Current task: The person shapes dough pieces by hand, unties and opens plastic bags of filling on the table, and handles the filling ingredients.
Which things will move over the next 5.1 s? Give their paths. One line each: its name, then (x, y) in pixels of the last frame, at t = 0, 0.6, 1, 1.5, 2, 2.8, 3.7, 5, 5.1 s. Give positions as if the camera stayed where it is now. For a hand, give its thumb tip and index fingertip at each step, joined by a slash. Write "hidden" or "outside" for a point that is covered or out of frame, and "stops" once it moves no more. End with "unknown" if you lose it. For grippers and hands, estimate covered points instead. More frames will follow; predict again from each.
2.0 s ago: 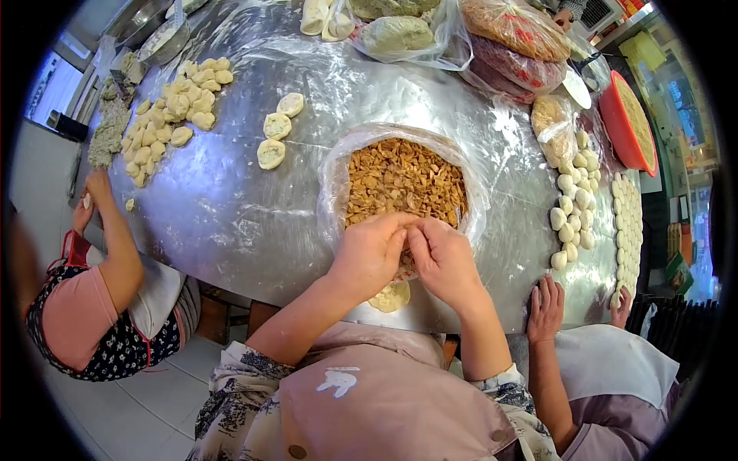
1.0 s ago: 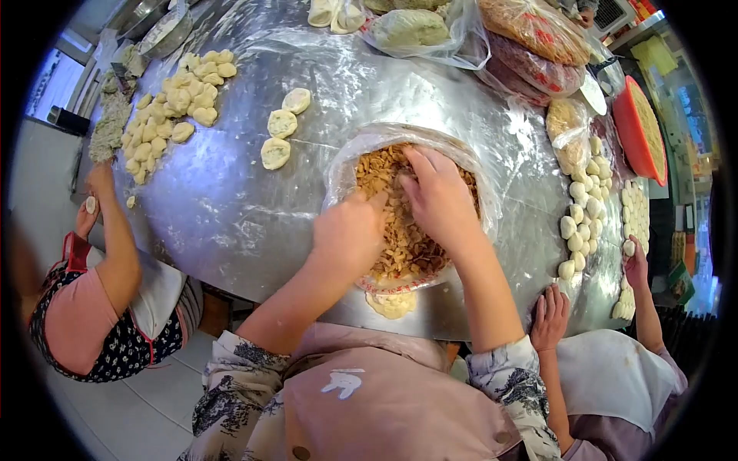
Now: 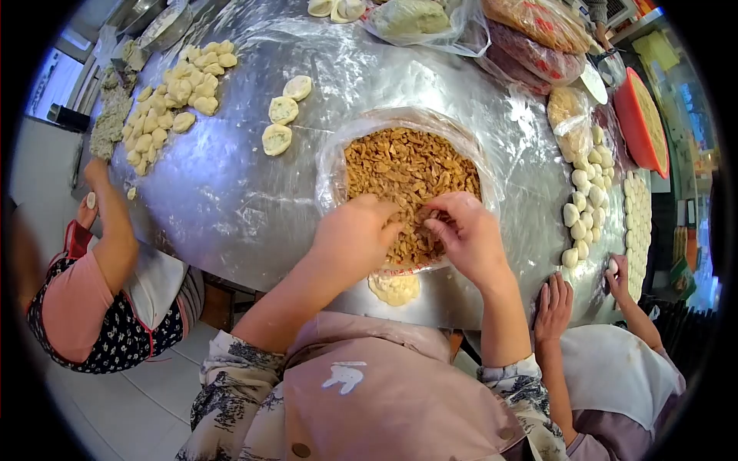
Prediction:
small brown piece of filling: (422, 214) (426, 199) (436, 203) hidden hidden hidden hidden hidden hidden
small brown strip of filling: hidden hidden hidden hidden hidden (422, 200) (419, 195) (428, 181) (425, 179)
left hand: (392, 227)/(395, 208) (405, 198)/(416, 188) (426, 208)/(432, 197) (409, 178)/(418, 170) (398, 186)/(409, 180) (402, 195)/(418, 175) (407, 195)/(407, 191) (418, 182)/(423, 173) (414, 183)/(418, 175)
right hand: (436, 221)/(436, 199) (437, 208)/(441, 201) (440, 207)/(442, 209) (441, 204)/(456, 216) (430, 231)/(436, 222) (429, 213)/(431, 202) (420, 206)/(427, 202) (430, 188)/(433, 183) (428, 190)/(430, 185)

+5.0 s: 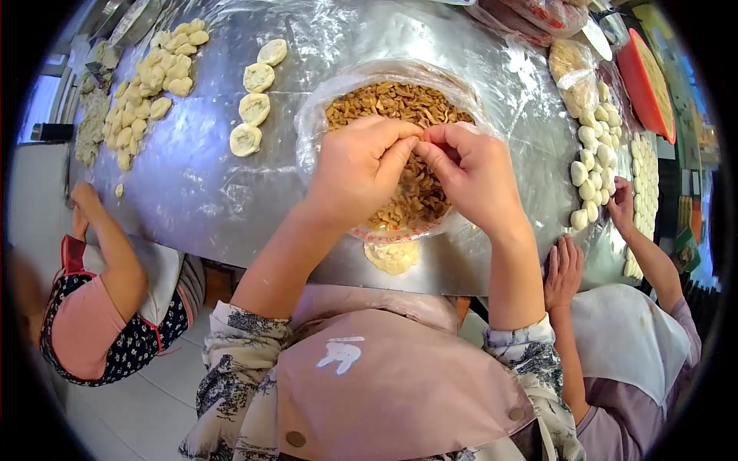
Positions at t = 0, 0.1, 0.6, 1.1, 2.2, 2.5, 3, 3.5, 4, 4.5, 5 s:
small brown piece of filling: hidden hidden hidden hidden hidden (431, 152) (407, 179) (403, 163) hidden hidden hidden
small brown piece of filling: hidden hidden hidden hidden hidden hidden hidden hidden (415, 102) (420, 156) (418, 164)
left hand: (408, 139)/(414, 129) (403, 140)/(408, 131) (408, 140)/(406, 136) (421, 187)/(428, 168) (379, 150)/(379, 116) (385, 162)/(389, 134) (397, 182)/(402, 175) (394, 174)/(396, 172) (401, 171)/(398, 161) (406, 158)/(412, 143) (417, 174)/(418, 167)
right hand: (423, 145)/(426, 139) (420, 147)/(423, 141) (421, 145)/(429, 148) (468, 205)/(481, 181) (432, 138)/(429, 122) (432, 158)/(442, 155) (413, 184)/(415, 171) (413, 174)/(418, 168) (417, 108)/(430, 107) (421, 168)/(419, 158) (418, 167)/(421, 157)

